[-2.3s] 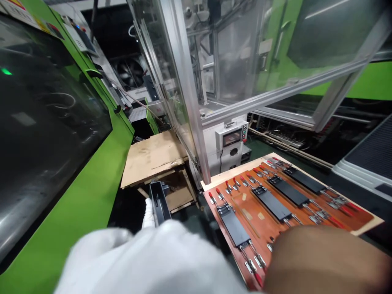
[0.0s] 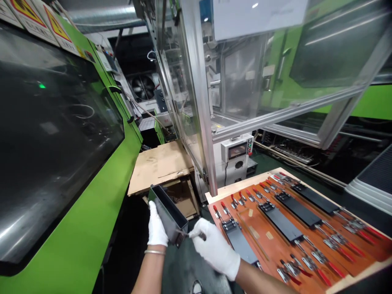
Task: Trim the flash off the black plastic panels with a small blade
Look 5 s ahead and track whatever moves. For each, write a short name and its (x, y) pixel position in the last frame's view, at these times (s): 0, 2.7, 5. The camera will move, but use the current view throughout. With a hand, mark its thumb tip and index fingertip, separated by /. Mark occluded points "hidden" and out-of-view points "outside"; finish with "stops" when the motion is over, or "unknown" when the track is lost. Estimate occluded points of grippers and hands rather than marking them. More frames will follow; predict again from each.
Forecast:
black plastic panel housing: (168, 216) (165, 219) (166, 229)
small metal trimming blade: (189, 235) (188, 237) (174, 259)
left hand: (155, 202)/(166, 203) (148, 208)/(162, 205) (156, 210)/(167, 218)
right hand: (197, 238)/(194, 239) (194, 237)/(194, 244) (190, 255)/(186, 259)

